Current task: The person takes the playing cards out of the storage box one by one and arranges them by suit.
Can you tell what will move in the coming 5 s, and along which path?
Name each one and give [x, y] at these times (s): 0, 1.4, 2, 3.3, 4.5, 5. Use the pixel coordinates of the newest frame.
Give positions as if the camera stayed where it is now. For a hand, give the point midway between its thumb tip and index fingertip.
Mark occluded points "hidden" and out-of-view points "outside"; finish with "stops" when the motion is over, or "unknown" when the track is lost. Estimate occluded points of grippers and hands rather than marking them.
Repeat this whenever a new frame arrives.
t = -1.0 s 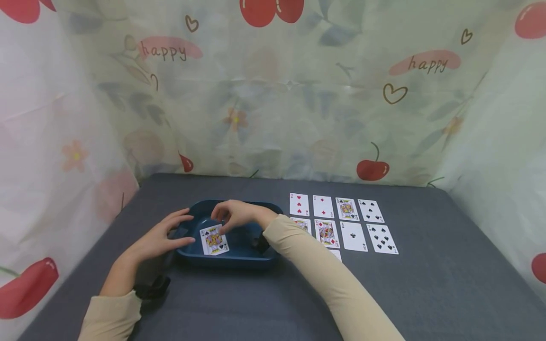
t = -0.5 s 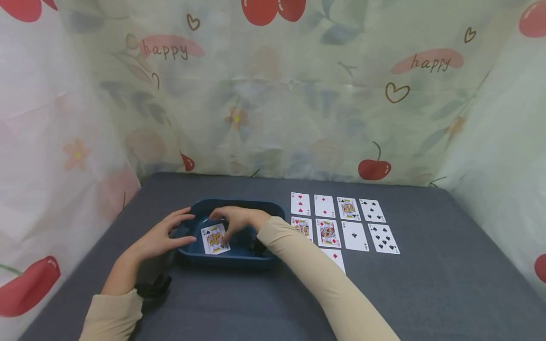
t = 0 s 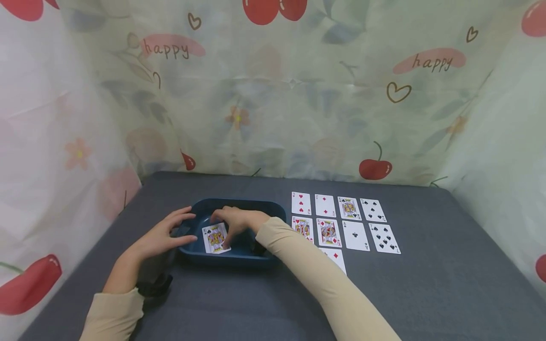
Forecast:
king of spades playing card: [217, 239] [241, 217] [291, 215] [394, 259] [399, 273] [400, 274]
right hand: [219, 232] [243, 195] [294, 195] [391, 236] [390, 252] [390, 252]

